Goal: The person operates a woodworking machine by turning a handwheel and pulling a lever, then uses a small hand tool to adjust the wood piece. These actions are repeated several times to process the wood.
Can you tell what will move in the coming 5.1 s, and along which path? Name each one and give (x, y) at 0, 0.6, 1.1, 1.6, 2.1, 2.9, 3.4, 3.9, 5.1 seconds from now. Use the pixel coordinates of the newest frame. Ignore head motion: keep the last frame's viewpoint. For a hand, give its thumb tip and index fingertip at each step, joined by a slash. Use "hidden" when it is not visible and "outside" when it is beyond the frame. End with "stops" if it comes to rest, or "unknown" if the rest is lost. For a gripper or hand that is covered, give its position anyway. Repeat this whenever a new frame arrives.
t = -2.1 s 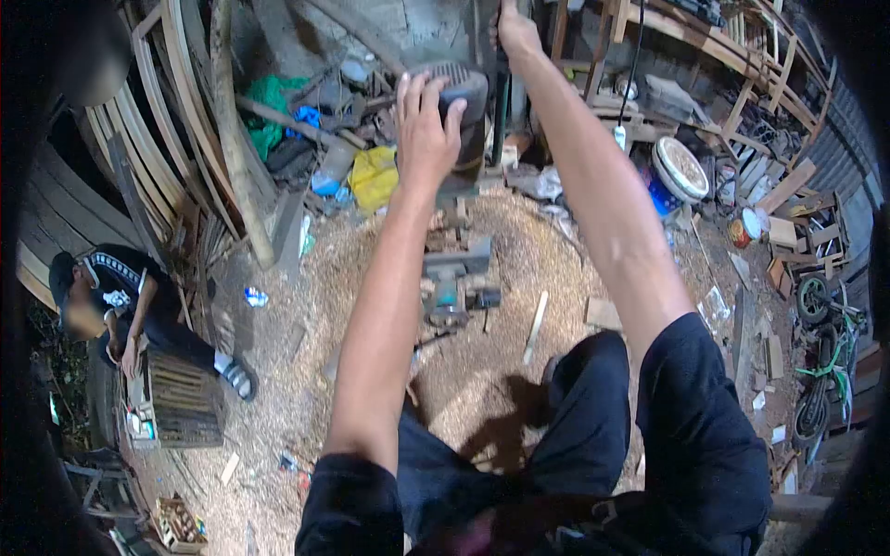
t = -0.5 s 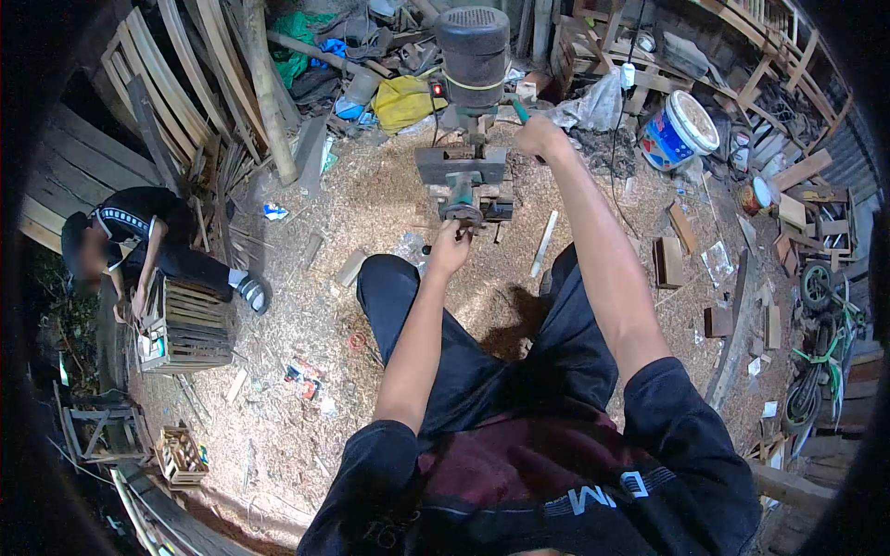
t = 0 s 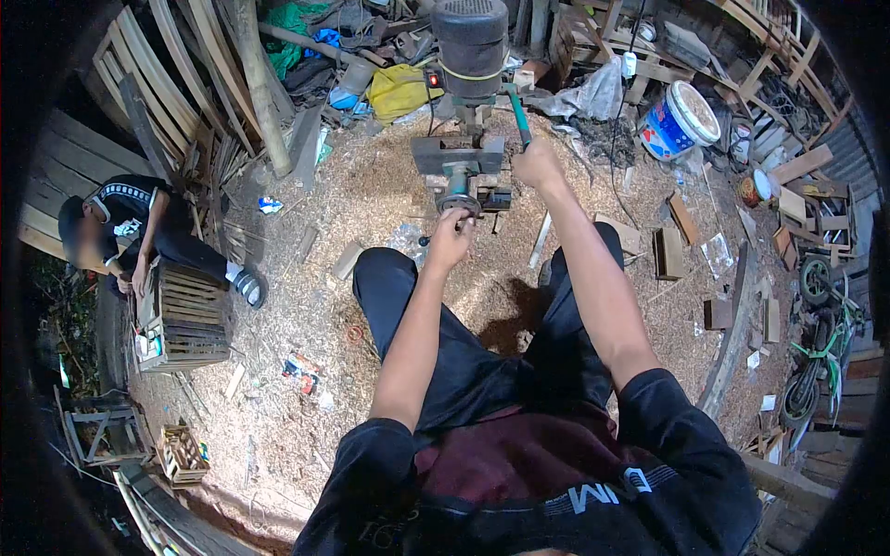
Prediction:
green machine lever with black grip: (523, 124) (521, 128) (520, 135) (520, 140) (519, 145) (516, 148) (516, 149) (521, 127) (515, 145)
left hand: (470, 222)/(466, 215) (472, 213)/(471, 206) (464, 195)/(464, 188) (472, 199)/(472, 194) (476, 203)/(476, 196) (480, 207)/(478, 198) (468, 220)/(454, 191) (461, 218)/(447, 195) (462, 227)/(450, 205)
right hand: (520, 157)/(528, 157) (516, 163)/(527, 159) (519, 175)/(531, 164) (518, 183)/(529, 170) (513, 187)/(528, 168) (512, 195)/(525, 176) (512, 202)/(524, 186) (520, 163)/(530, 154) (513, 200)/(521, 193)

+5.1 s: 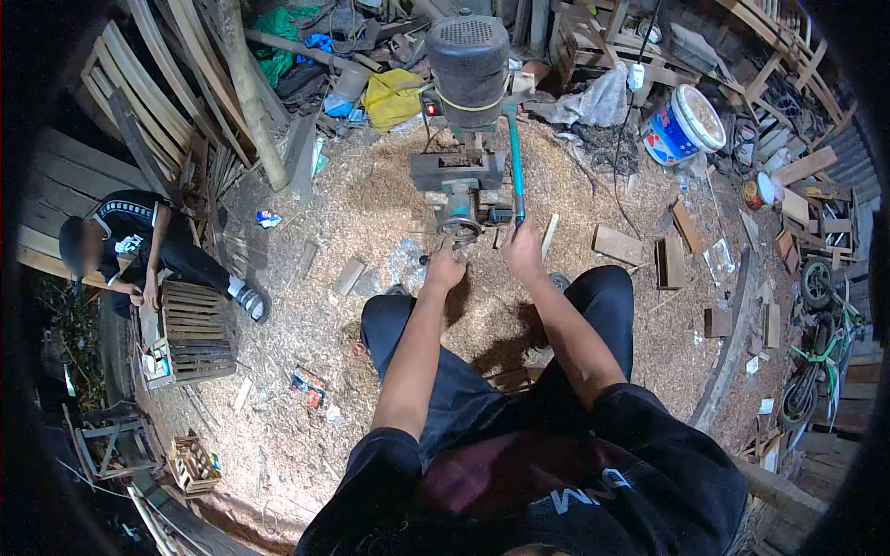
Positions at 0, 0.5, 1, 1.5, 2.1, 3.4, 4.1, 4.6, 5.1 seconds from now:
green machine lever with black grip: (516, 164) (519, 162) (524, 126) (518, 40) (518, 40) (518, 40) (518, 40) (518, 40) (526, 32)
left hand: (462, 255)/(450, 231) (466, 254)/(453, 229) (457, 245)/(447, 226) (429, 248)/(418, 240) (429, 255)/(427, 271) (425, 246)/(428, 254) (434, 105)/(414, 90) (485, 27)/(465, 2) (481, 61)/(460, 22)
right hand: (514, 228)/(522, 220) (518, 214)/(527, 213) (525, 139)/(525, 142) (505, 176)/(507, 184) (461, 245)/(472, 213) (462, 245)/(475, 216) (524, 101)/(528, 99) outside outside

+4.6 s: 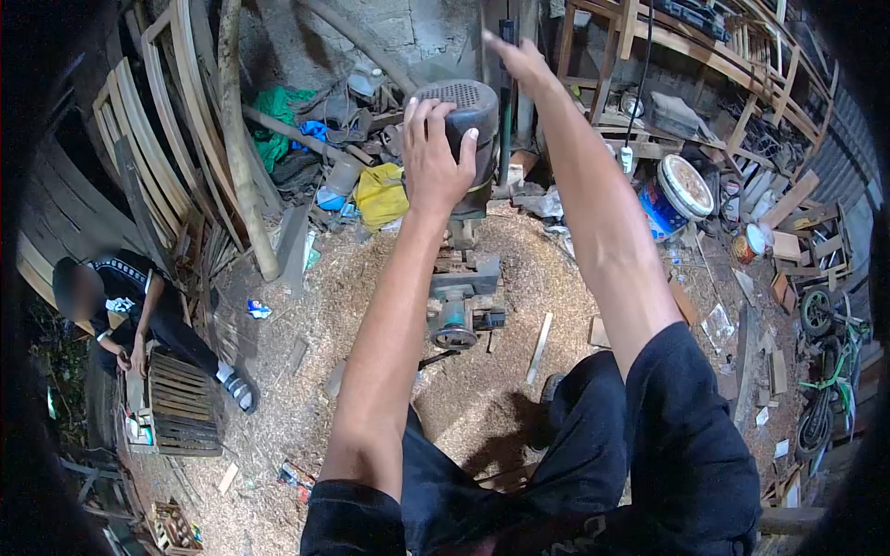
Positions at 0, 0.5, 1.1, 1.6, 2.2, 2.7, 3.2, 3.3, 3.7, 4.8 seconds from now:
green machine lever with black grip: (506, 86) (514, 138) (524, 274) (515, 248) (516, 257) (516, 263) (512, 262) (512, 262) (507, 261) (513, 243)
round metal handwheel: (453, 338) (453, 338) (453, 338) (455, 349) (456, 356) (455, 360) (451, 352) (450, 347) (443, 334) (446, 352)
left hand: (471, 132)/(450, 104) (467, 172)/(444, 128) (446, 323)/(437, 303) (446, 377)/(442, 362) (444, 373)/(441, 358) (446, 372)/(444, 359) (433, 341)/(433, 326) (438, 335)/(437, 320) (449, 333)/(449, 319) (419, 367)/(420, 355)
right hand: (485, 36)/(503, 48) (528, 58)/(510, 87) (547, 302)/(527, 308) (505, 276)/(520, 265) (505, 299)/(516, 291) (514, 303)/(522, 296) (513, 319)/(525, 300) (514, 324)/(528, 301) (513, 326)/(523, 310) (519, 278)/(517, 262)

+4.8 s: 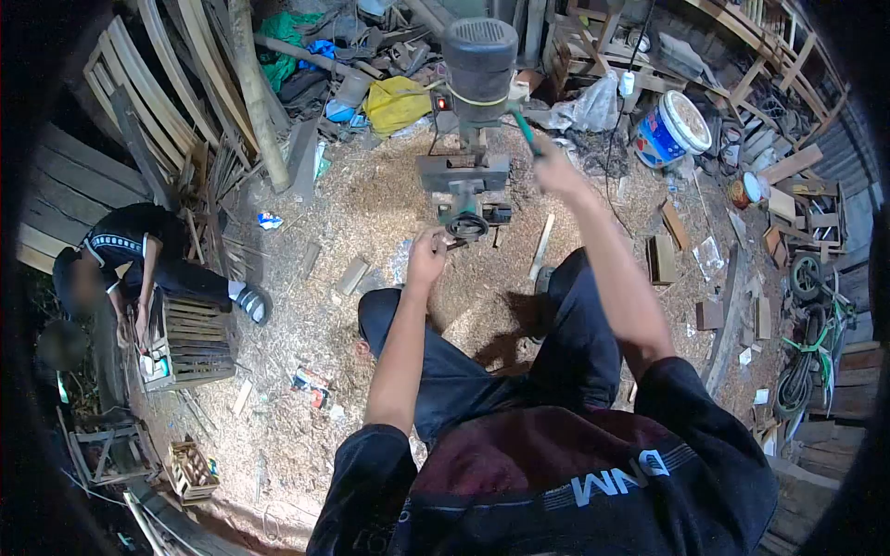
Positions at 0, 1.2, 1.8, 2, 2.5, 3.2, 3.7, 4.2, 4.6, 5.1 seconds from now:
green machine lever with black grip: (527, 135) (546, 50) (546, 50) (546, 50) (546, 50) (530, 57) (537, 77) (535, 133) (530, 124) (528, 145)
round metal handwheel: (466, 227) (464, 207) (464, 206) (464, 206) (465, 205) (473, 225) stops
left hand: (442, 241)/(443, 230) (447, 255)/(437, 252) (439, 244)/(432, 254) (435, 239)/(430, 252) (435, 243)/(429, 253) (444, 162)/(450, 163) (452, 206)/(458, 204) (453, 225)/(457, 225) (456, 240)/(456, 240) (465, 230)/(465, 228)
right hand: (533, 159)/(531, 148) (467, 229)/(472, 214) (466, 230)/(474, 215) (465, 229)/(473, 214) (468, 229)/(477, 219) (569, 4)/(531, 20) (563, 47)/(535, 61) (546, 120)/(533, 137) (531, 146)/(537, 145) (530, 181)/(538, 178)

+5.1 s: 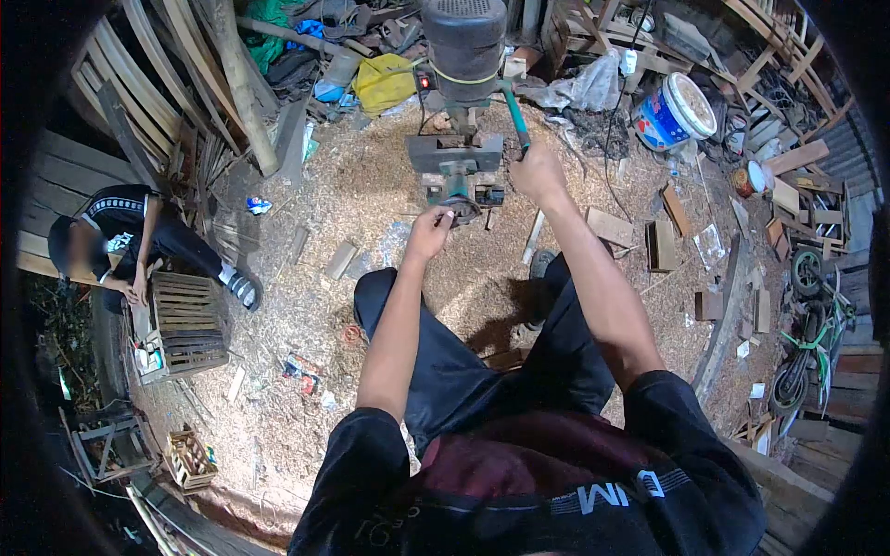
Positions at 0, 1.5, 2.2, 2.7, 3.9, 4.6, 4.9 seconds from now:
green machine lever with black grip: (519, 124) (514, 140) (509, 37) stops
left hand: (450, 215)/(451, 213) (451, 225)/(445, 206) (436, 226)/(430, 217) (422, 230)/(407, 226) (439, 234)/(438, 238) (440, 234)/(438, 239) (438, 229)/(438, 229)
right hand: (519, 164)/(528, 161) (514, 188)/(527, 171) (513, 62)/(520, 51) (463, 222)/(473, 202) stops

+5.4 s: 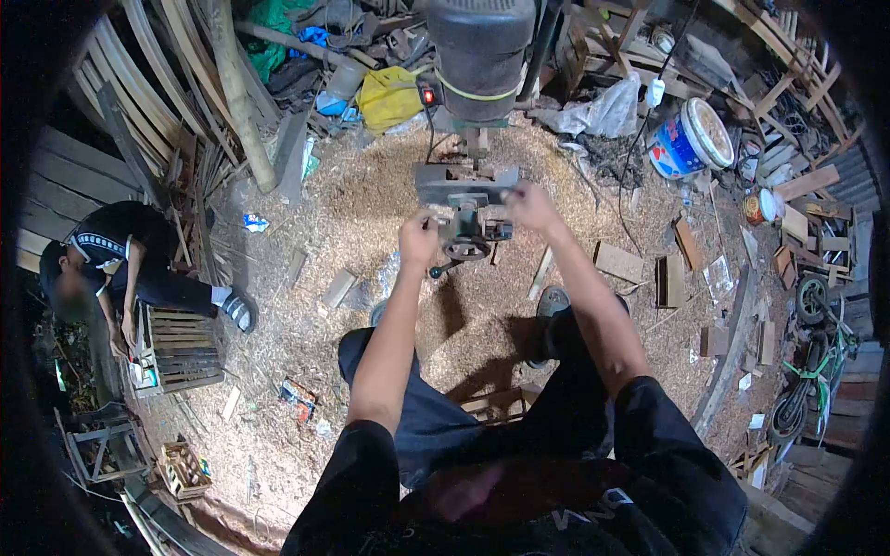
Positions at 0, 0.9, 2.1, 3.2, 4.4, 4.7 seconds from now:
green machine lever with black grip: (544, 44) (568, 54) (546, 159) (529, 181) (544, 156) (554, 87)
left hand: (432, 220)/(434, 215) (470, 88)/(459, 58) (454, 240)/(457, 233) (462, 242)/(464, 234) (439, 261)/(440, 252) (441, 258)/(439, 251)
right hand: (506, 196)/(512, 194) outside/(558, 12) (531, 183)/(548, 180) (527, 240)/(543, 234) (534, 177)/(537, 165) (562, 30)/(573, 23)

